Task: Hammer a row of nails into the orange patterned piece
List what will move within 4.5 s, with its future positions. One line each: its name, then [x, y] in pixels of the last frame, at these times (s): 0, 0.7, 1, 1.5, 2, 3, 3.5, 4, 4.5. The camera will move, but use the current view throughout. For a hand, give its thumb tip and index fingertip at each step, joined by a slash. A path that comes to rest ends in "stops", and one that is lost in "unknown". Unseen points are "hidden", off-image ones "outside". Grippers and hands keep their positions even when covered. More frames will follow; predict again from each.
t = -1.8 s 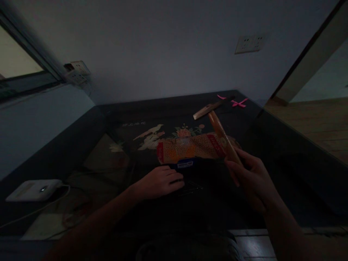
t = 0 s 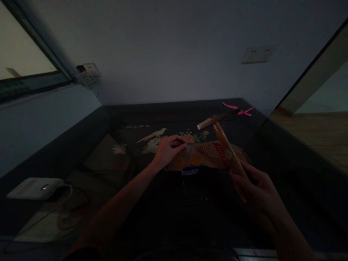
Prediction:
wooden-handled hammer: [227, 148] [218, 142] [211, 152] [213, 149] [214, 147] [211, 155] [210, 155] [211, 149] [216, 145]
right hand: [231, 173]/[226, 160] [234, 177]/[224, 155] [229, 183]/[217, 160] [231, 183]/[219, 161] [232, 180]/[221, 160] [228, 183]/[217, 167] [227, 185]/[218, 167] [228, 181]/[218, 164] [227, 175]/[221, 158]

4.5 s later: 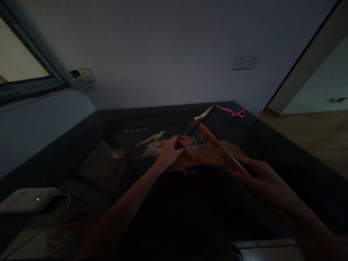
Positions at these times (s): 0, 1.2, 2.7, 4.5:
wooden-handled hammer: [215, 144] [227, 143] [221, 145] hidden
left hand: [186, 148]/[186, 142] [183, 191]/[183, 192] [189, 146]/[189, 144] [187, 148]/[186, 140]

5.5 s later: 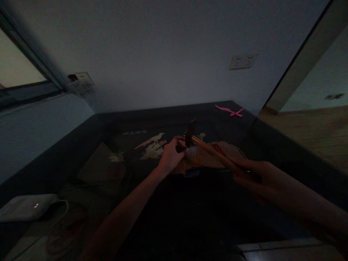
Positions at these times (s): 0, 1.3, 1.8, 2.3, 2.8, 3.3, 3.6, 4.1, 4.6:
wooden-handled hammer: [213, 152] [213, 154] [214, 150] [207, 148] [205, 155] [216, 148] [222, 159] [221, 163] [221, 163]
left hand: [186, 151]/[185, 141] [185, 150]/[186, 142] [187, 151]/[186, 142] [182, 151]/[181, 142] [181, 151]/[181, 142] [179, 152]/[179, 145] [176, 152]/[178, 152] [178, 151]/[179, 151] [179, 150]/[180, 150]
right hand: [232, 179]/[220, 166] [231, 180]/[221, 164] [231, 177]/[222, 161] [226, 177]/[213, 163] [223, 180]/[211, 170] [228, 173]/[221, 159] [236, 184]/[228, 172] [233, 188]/[227, 175] [233, 191]/[227, 176]

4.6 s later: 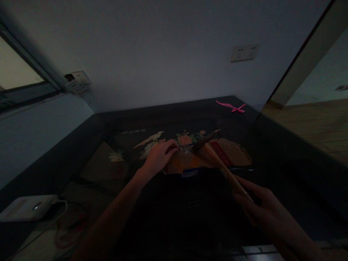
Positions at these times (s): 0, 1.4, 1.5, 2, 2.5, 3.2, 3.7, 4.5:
wooden-handled hammer: [220, 163] [232, 150] [233, 149] [232, 151] [229, 153] [228, 154] stops
small metal nail: hidden hidden hidden hidden [196, 189] [200, 178] [187, 141] [188, 146]
left hand: [176, 150]/[178, 150] [189, 217]/[189, 211] [187, 215]/[187, 210] [184, 211]/[190, 205] [190, 188]/[193, 193] [197, 178]/[200, 178] [188, 142]/[187, 142] [188, 146]/[187, 144]
right hand: [232, 193]/[227, 177] [233, 177]/[230, 163] [234, 176]/[231, 164] [234, 178]/[231, 165] [231, 179]/[229, 164] stops

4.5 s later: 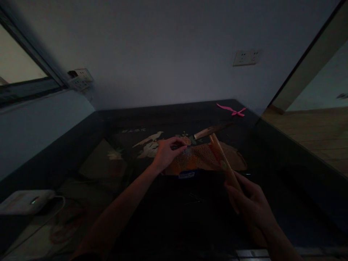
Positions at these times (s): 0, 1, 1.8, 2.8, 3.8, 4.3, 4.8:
wooden-handled hammer: [223, 158] [217, 149] [214, 151] [210, 157] [215, 152] [213, 155] [210, 160]
right hand: [225, 184]/[223, 169] [238, 184]/[227, 164] [234, 188]/[220, 165] [229, 189]/[219, 168] [235, 188]/[224, 168] [232, 187]/[221, 169] [231, 190]/[219, 171]

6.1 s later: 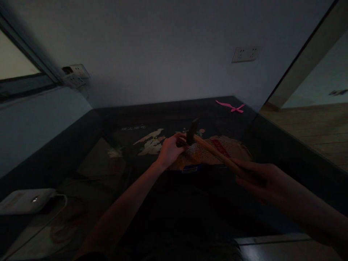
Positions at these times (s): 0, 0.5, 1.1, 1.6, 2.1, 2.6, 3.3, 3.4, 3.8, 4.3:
wooden-handled hammer: [215, 152] [215, 151] [216, 152] [225, 141] [231, 140] stops
small metal nail: hidden hidden hidden hidden hidden [205, 191] [192, 148] [192, 146] [188, 142] [192, 139]
left hand: [188, 147]/[188, 140] [186, 147]/[188, 141] [186, 146]/[188, 141] [189, 143]/[188, 134] [191, 200]/[193, 197] [196, 196]/[200, 194] [192, 150]/[190, 150] [191, 146]/[188, 146] [189, 140]/[186, 132] [192, 139]/[190, 138]
right hand: [234, 179]/[221, 163] [235, 179]/[223, 161] [235, 179]/[223, 161] [233, 168]/[226, 152] [235, 167]/[230, 154] [235, 166]/[230, 155] [236, 168]/[227, 164] [235, 169]/[227, 163] [234, 168]/[225, 160] [233, 167]/[225, 160]

